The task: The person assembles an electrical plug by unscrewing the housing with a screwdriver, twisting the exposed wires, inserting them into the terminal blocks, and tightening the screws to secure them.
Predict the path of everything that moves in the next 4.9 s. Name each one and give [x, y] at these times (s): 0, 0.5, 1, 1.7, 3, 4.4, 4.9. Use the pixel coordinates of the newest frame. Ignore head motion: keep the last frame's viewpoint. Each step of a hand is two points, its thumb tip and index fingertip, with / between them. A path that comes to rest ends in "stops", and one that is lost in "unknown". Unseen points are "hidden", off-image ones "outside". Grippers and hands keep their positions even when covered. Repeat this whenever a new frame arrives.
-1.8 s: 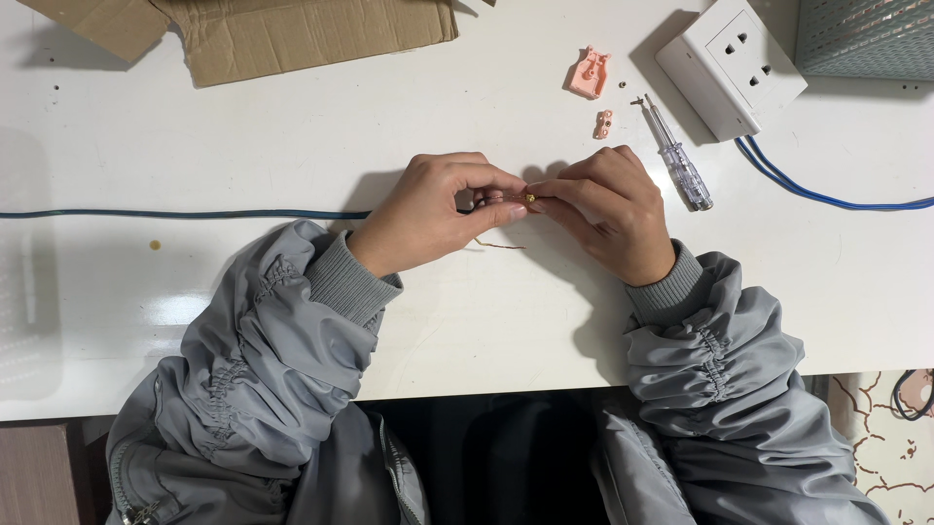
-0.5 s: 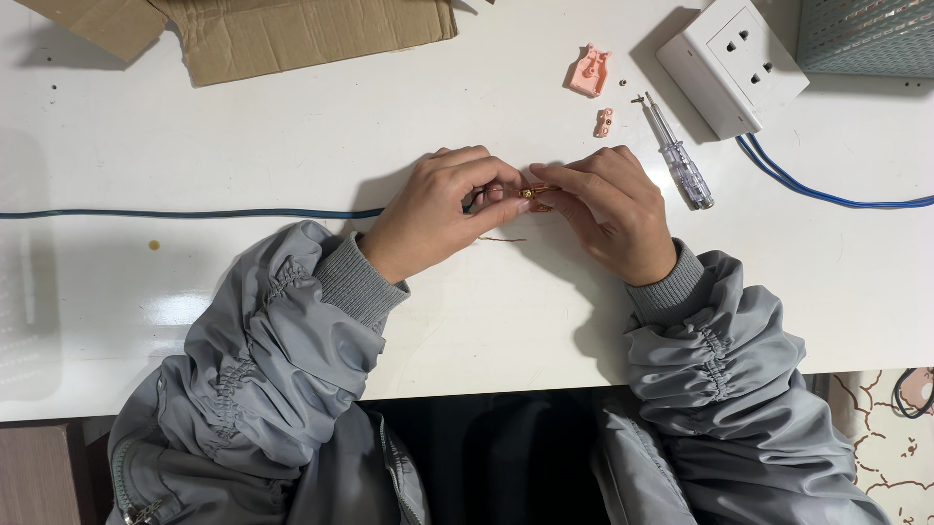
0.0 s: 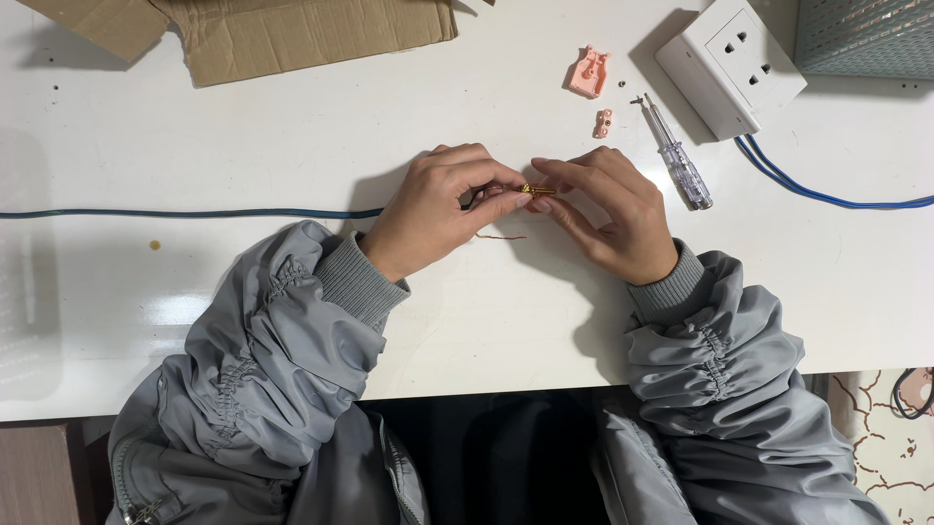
left hand: [522, 195]/[528, 186] [520, 201]/[520, 197] [518, 200]/[517, 198] [519, 203]/[513, 204] stops
right hand: [539, 199]/[536, 167] [530, 195]/[533, 186] [540, 196]/[540, 177] [536, 199]/[535, 169] [540, 195]/[539, 158] [532, 200]/[541, 147] [535, 203]/[544, 146]

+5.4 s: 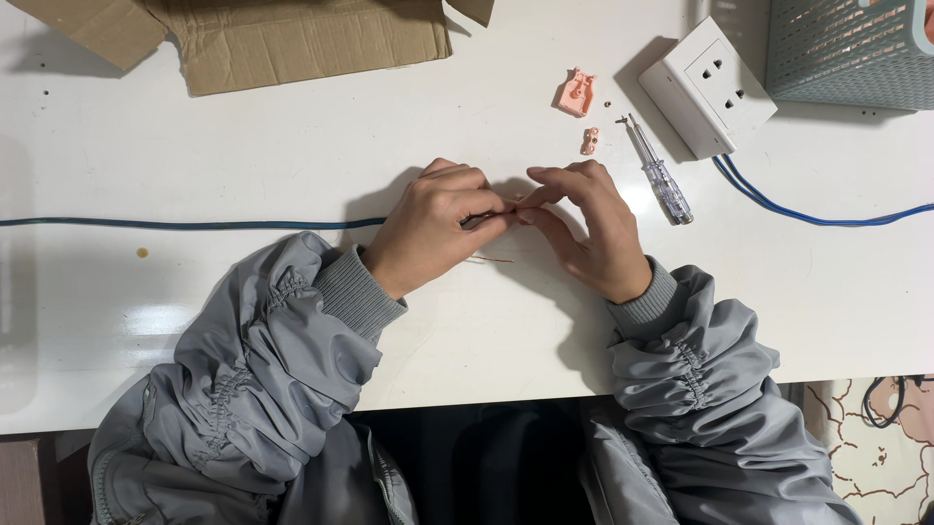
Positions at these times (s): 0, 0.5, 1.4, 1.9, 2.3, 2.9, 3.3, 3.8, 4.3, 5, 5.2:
left hand: [505, 210]/[501, 218] [511, 204]/[512, 199] [521, 206]/[522, 193] stops
right hand: [528, 207]/[531, 171] [539, 196]/[552, 144] [533, 198]/[536, 193] [535, 195]/[539, 191] [540, 195]/[543, 190] [538, 195]/[540, 192] stops

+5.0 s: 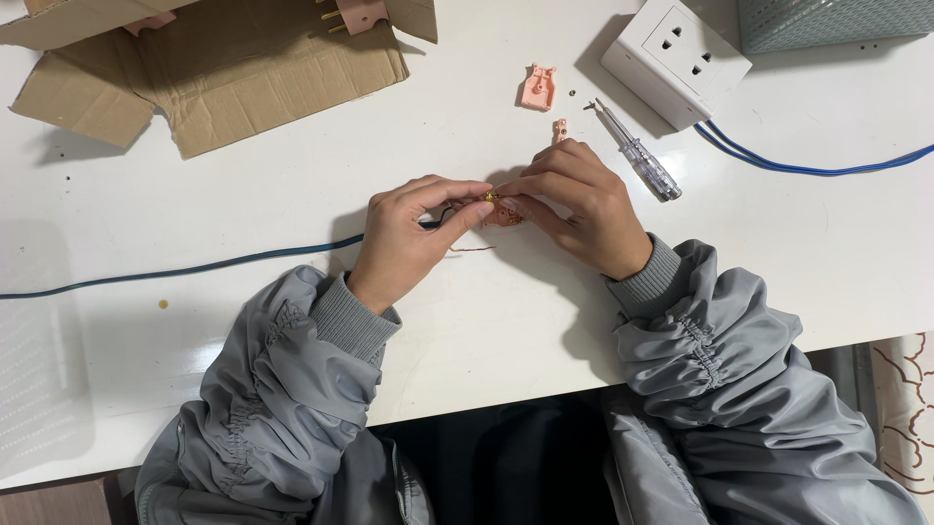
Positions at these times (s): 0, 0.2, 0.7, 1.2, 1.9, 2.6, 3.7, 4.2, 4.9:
clear-handled screwdriver: [638, 153] [638, 153] [628, 157] [651, 125] [585, 181] [568, 188] [533, 207] [535, 204] [526, 208]
dark blue cable with stripped wires: [226, 262] [226, 262] [210, 269] [210, 265] [249, 256] [260, 259] stops
left hand: [488, 207]/[488, 188] [487, 205]/[487, 190] [475, 196]/[477, 186] [477, 195]/[475, 188] [483, 200]/[475, 194] [484, 204]/[480, 206] [492, 211]/[486, 212] stops
right hand: [504, 196]/[505, 191] [503, 196]/[503, 191] [600, 164]/[620, 136] [660, 136]/[673, 121] [604, 187]/[635, 146] [571, 200]/[620, 171] [578, 228]/[600, 188] [600, 234]/[600, 187] [589, 219]/[582, 203]

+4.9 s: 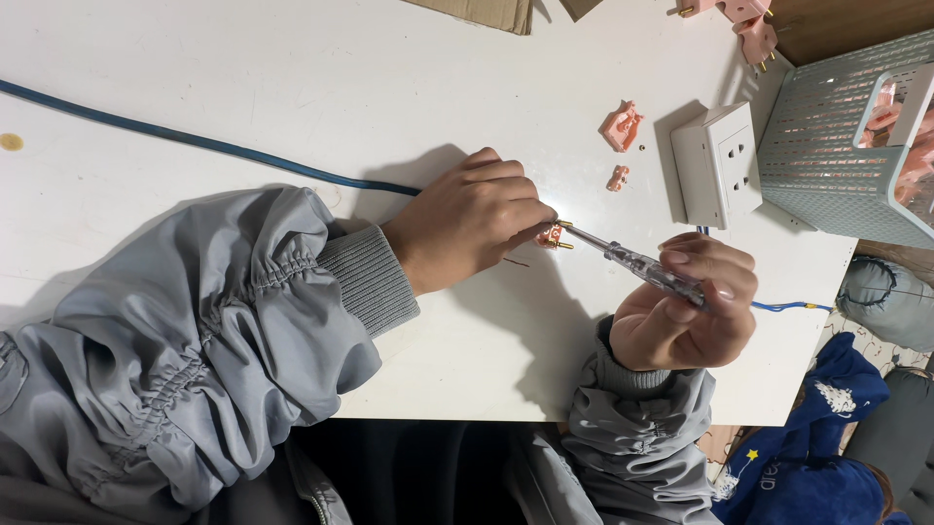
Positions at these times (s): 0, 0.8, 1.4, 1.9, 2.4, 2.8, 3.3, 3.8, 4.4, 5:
clear-handled screwdriver: [636, 262] [640, 265] [644, 266] [628, 268] [710, 167] [687, 176] [673, 174] stops
brass plug pin: [562, 223] [565, 224] [563, 221] [564, 210] [563, 192] [559, 179] [557, 179] [555, 213] hidden hidden
pink plug housing half: [549, 235] [549, 235] [549, 235] [549, 235] [549, 235] [549, 235] [549, 235] [552, 227] [555, 228] [568, 227]
dark blue cable with stripped wires: [233, 150] [237, 150] [237, 149] [237, 134] [238, 129] [260, 131] [261, 137] [227, 133] [217, 146] [214, 147]
left hand: [544, 227]/[532, 229] [548, 231]/[541, 224] [556, 225]/[541, 226] [556, 217]/[561, 211] [559, 202]/[568, 184] [555, 188]/[572, 148] [549, 190]/[575, 141] [532, 215]/[577, 140] [557, 252]/[553, 247] [566, 262]/[563, 249]
right hand: [694, 302]/[713, 292] [696, 309]/[720, 299] [686, 297]/[722, 297] [637, 299]/[670, 286] [714, 198]/[725, 214] [684, 203]/[702, 204] [625, 223]/[635, 206] [555, 251]/[566, 233] [566, 249]/[572, 240] [574, 258]/[576, 253]

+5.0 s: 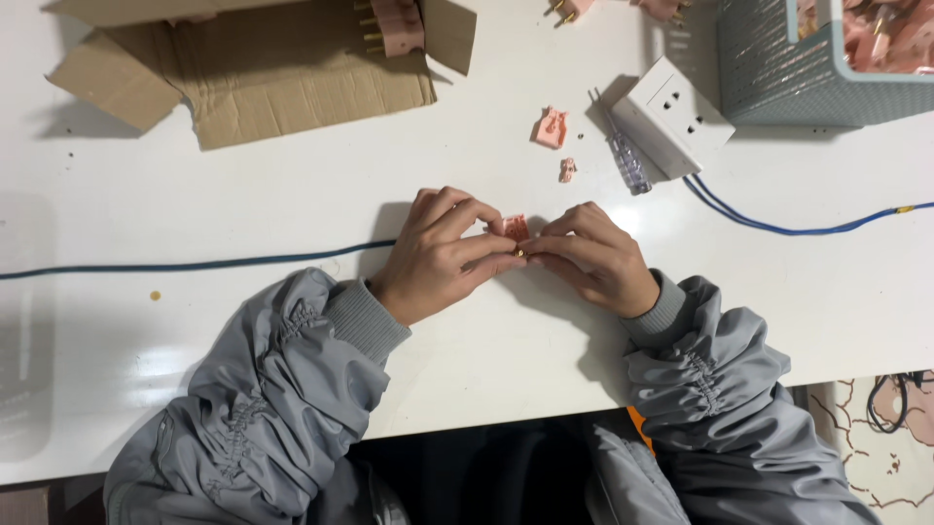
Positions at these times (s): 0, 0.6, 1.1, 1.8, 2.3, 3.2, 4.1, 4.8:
brass plug pin: hidden hidden hidden hidden [508, 248] [499, 206] stops
brass plug pin: [521, 252] [521, 245] [522, 242] [535, 236] [536, 231] [529, 231] stops
dark blue cable with stripped wires: [233, 262] [240, 262] [243, 261] [244, 265] [236, 263] [254, 254] [260, 254] [264, 251]
left hand: [520, 258]/[513, 249] [515, 245]/[515, 241] [515, 245]/[511, 241] [499, 270]/[487, 260] [483, 262]/[471, 259] [501, 233]/[491, 231] stops
right hand: [535, 253]/[531, 247] [538, 247]/[532, 242] [536, 243]/[530, 238] [538, 235]/[537, 228] [541, 231]/[539, 225] [534, 230]/[533, 222] stops

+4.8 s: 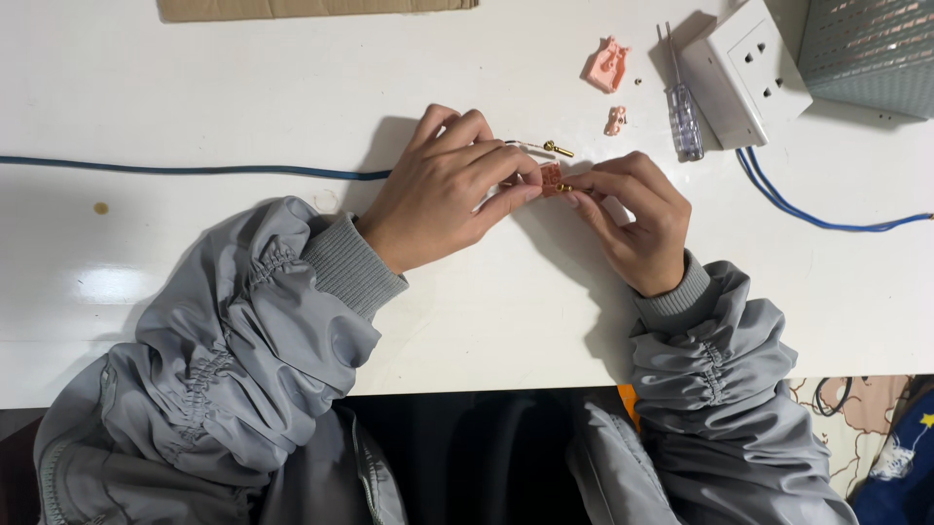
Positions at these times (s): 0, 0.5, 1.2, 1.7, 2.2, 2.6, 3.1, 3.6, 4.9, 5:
brass plug pin: [566, 187] [561, 189] [557, 199] [548, 201] [547, 191] [545, 195] [545, 194] [544, 193] [555, 191] [554, 192]
left hand: [535, 189]/[530, 182] [535, 188]/[528, 184] [540, 202]/[542, 195] [549, 214]/[539, 199] [546, 204]/[542, 190] stops
right hand: [570, 187]/[572, 179] [566, 188]/[568, 179] [561, 197]/[563, 189] [564, 198]/[559, 186] [567, 193]/[564, 184] [567, 192]/[562, 183] [564, 196]/[558, 186] [562, 196]/[558, 187] [599, 174]/[602, 156] [665, 131]/[665, 119]

